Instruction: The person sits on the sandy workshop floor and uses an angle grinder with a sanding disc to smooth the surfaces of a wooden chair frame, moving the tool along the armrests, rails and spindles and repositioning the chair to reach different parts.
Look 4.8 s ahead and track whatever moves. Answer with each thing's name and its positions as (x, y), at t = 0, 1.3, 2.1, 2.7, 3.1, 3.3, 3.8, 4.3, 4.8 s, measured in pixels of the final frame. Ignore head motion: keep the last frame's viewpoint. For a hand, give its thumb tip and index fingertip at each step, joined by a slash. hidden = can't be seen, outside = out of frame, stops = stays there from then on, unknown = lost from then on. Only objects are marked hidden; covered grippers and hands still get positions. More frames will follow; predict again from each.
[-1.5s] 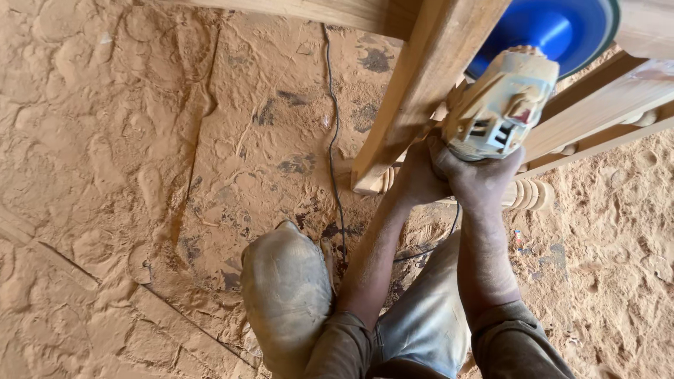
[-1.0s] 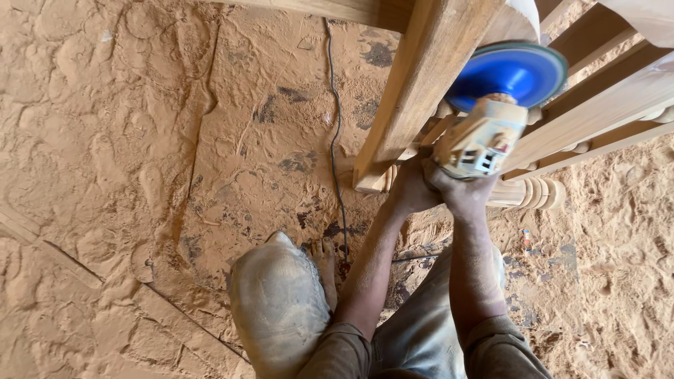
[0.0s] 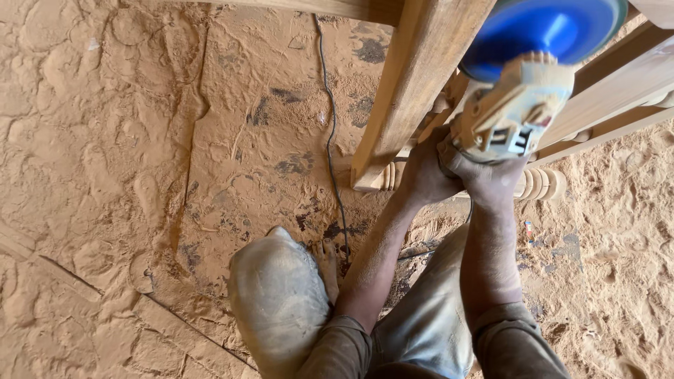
angle grinder with blue sanding disc: (514, 105) (499, 132) (493, 132) (493, 167) (499, 131) (482, 151) (486, 169) (472, 143) (463, 170)
left hand: (479, 172)/(464, 123) (475, 187)/(463, 145) (471, 187)/(465, 149) (470, 213)/(459, 169) (468, 189)/(456, 146) (460, 198)/(450, 160) (458, 206)/(448, 166) (447, 190)/(437, 160) (445, 210)/(432, 176)
right hand: (448, 150)/(480, 112) (444, 168)/(477, 132) (447, 172)/(473, 130) (447, 195)/(472, 166) (444, 171)/(465, 139) (437, 179)/(455, 152) (439, 194)/(463, 168) (424, 172)/(445, 149) (425, 196)/(441, 171)

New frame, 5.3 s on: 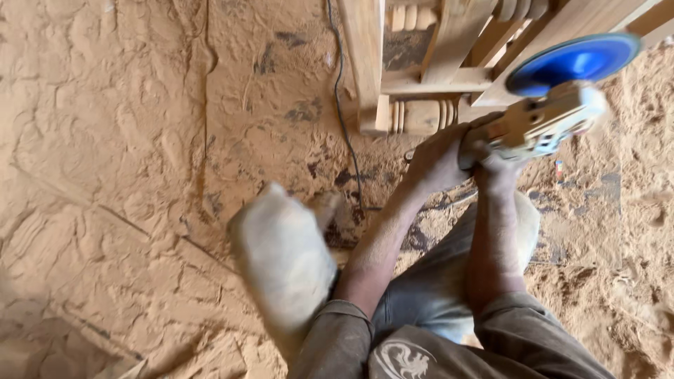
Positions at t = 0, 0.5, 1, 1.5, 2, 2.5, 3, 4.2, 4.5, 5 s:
angle grinder with blue sanding disc: (546, 118) (493, 153) (441, 110) (452, 86) (452, 96) (466, 120) (546, 231) outside outside (598, 109)
left hand: (475, 163)/(473, 129) (421, 190)/(422, 162) (376, 146)/(372, 123) (381, 137)/(379, 92) (375, 144)/(365, 100) (391, 157)/(386, 138) (467, 252)/(472, 228) outside outside outside
right hand: (473, 144)/(493, 125) (433, 166)/(461, 141) (374, 118)/(413, 111) (381, 99)/(412, 91) (379, 104)/(410, 92) (393, 127)/(423, 119) (470, 224)/(507, 220) outside outside (649, 159)/(621, 100)

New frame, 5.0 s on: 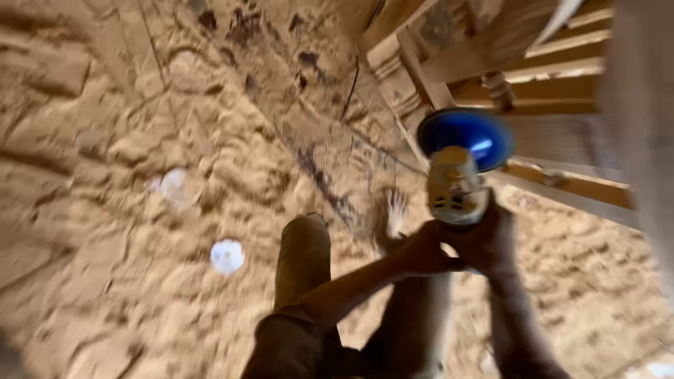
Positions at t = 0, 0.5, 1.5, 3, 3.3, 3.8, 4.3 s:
angle grinder with blue sanding disc: (455, 186) (492, 124) (490, 91) (463, 115) (500, 101) (445, 104) (454, 116)
left hand: (472, 267)/(472, 252) (510, 207)/(513, 169) (510, 188)/(519, 145) (476, 188)/(488, 148) (490, 191)/(504, 148) (456, 178)/(466, 140) (459, 186)/(469, 151)
right hand: (437, 225)/(464, 192) (447, 164)/(491, 130) (461, 137)/(502, 115) (439, 148)/(477, 122) (455, 133)/(498, 110) (424, 137)/(460, 109) (430, 148)/(465, 124)

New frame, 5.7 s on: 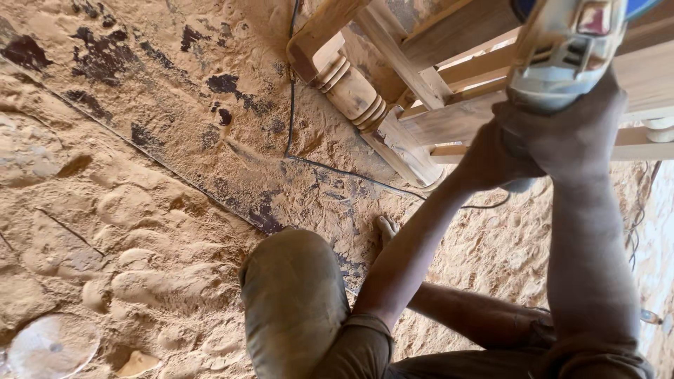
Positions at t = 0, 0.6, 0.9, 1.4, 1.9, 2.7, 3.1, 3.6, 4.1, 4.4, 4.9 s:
angle grinder with blue sanding disc: (567, 47) (485, 69) (521, 38) (483, 83) (424, 109) (393, 110) (412, 95) (444, 74) (422, 108) (403, 123) (380, 125)
left hand: (546, 174)/(534, 119) (510, 176)/(499, 126) (524, 160)/(514, 108) (503, 181)/(495, 135) (458, 187)/(448, 149) (436, 180)/(425, 144) (447, 175)/(436, 137) (464, 168)/(452, 126) (452, 186)/(440, 149) (440, 190)/(429, 155) (417, 192)/(402, 156)
right hand: (500, 107)/(539, 65) (449, 120)/(483, 83) (472, 93)/(517, 61) (448, 130)/(481, 93) (406, 152)/(432, 120) (382, 146)/(407, 114) (392, 138)/(423, 102) (412, 122)/(443, 89) (404, 148)/(435, 115) (389, 158)/(414, 127) (367, 164)/(393, 134)

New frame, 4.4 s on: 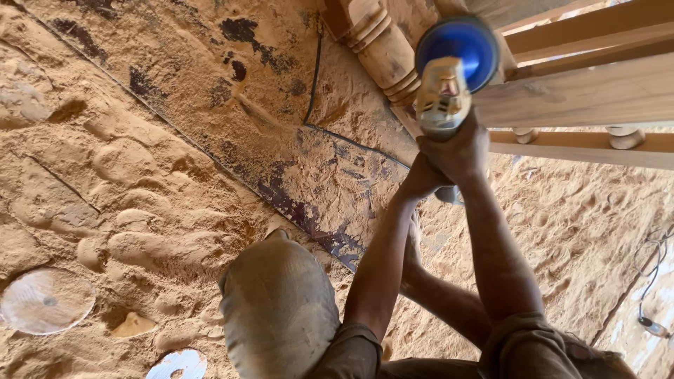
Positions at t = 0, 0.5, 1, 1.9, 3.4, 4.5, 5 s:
angle grinder with blue sanding disc: (442, 97) (415, 97) (431, 33) (430, 47) (430, 20) (432, 33) (454, 56)
left hand: (475, 180)/(466, 138) (447, 179)/(434, 135) (466, 140)/(459, 107) (462, 148)/(463, 126) (463, 132)/(456, 91) (471, 135)/(461, 90) unknown
right hand: (420, 137)/(455, 103) (394, 141)/(428, 109) (413, 89)/(448, 52) (410, 97)/(453, 64) (413, 83)/(455, 41) (419, 88)/(460, 47) (428, 110)/(470, 67)

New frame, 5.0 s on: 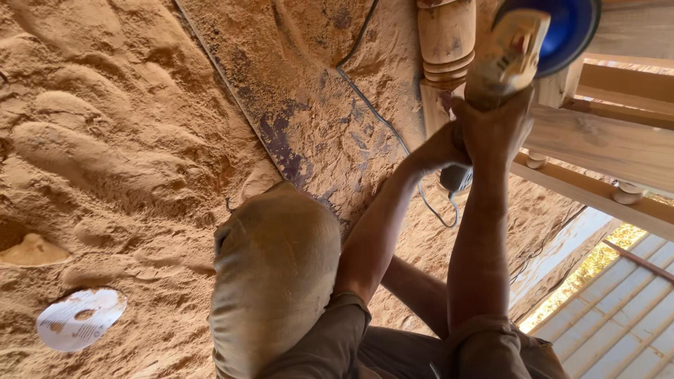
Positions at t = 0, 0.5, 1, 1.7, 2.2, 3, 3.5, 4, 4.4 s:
angle grinder with blue sanding disc: (508, 57) (504, 60) (498, 45) (485, 91) (483, 37) (466, 114) (445, 93) (431, 205) (462, 248)
right hand: (456, 101)/(516, 76) (450, 100)/(510, 79) (453, 91)/(511, 64) (441, 126)/(493, 113) (451, 71)/(494, 51) (421, 141)/(469, 128) (407, 119)/(430, 92) (411, 247)/(407, 215) (501, 288)/(483, 244)

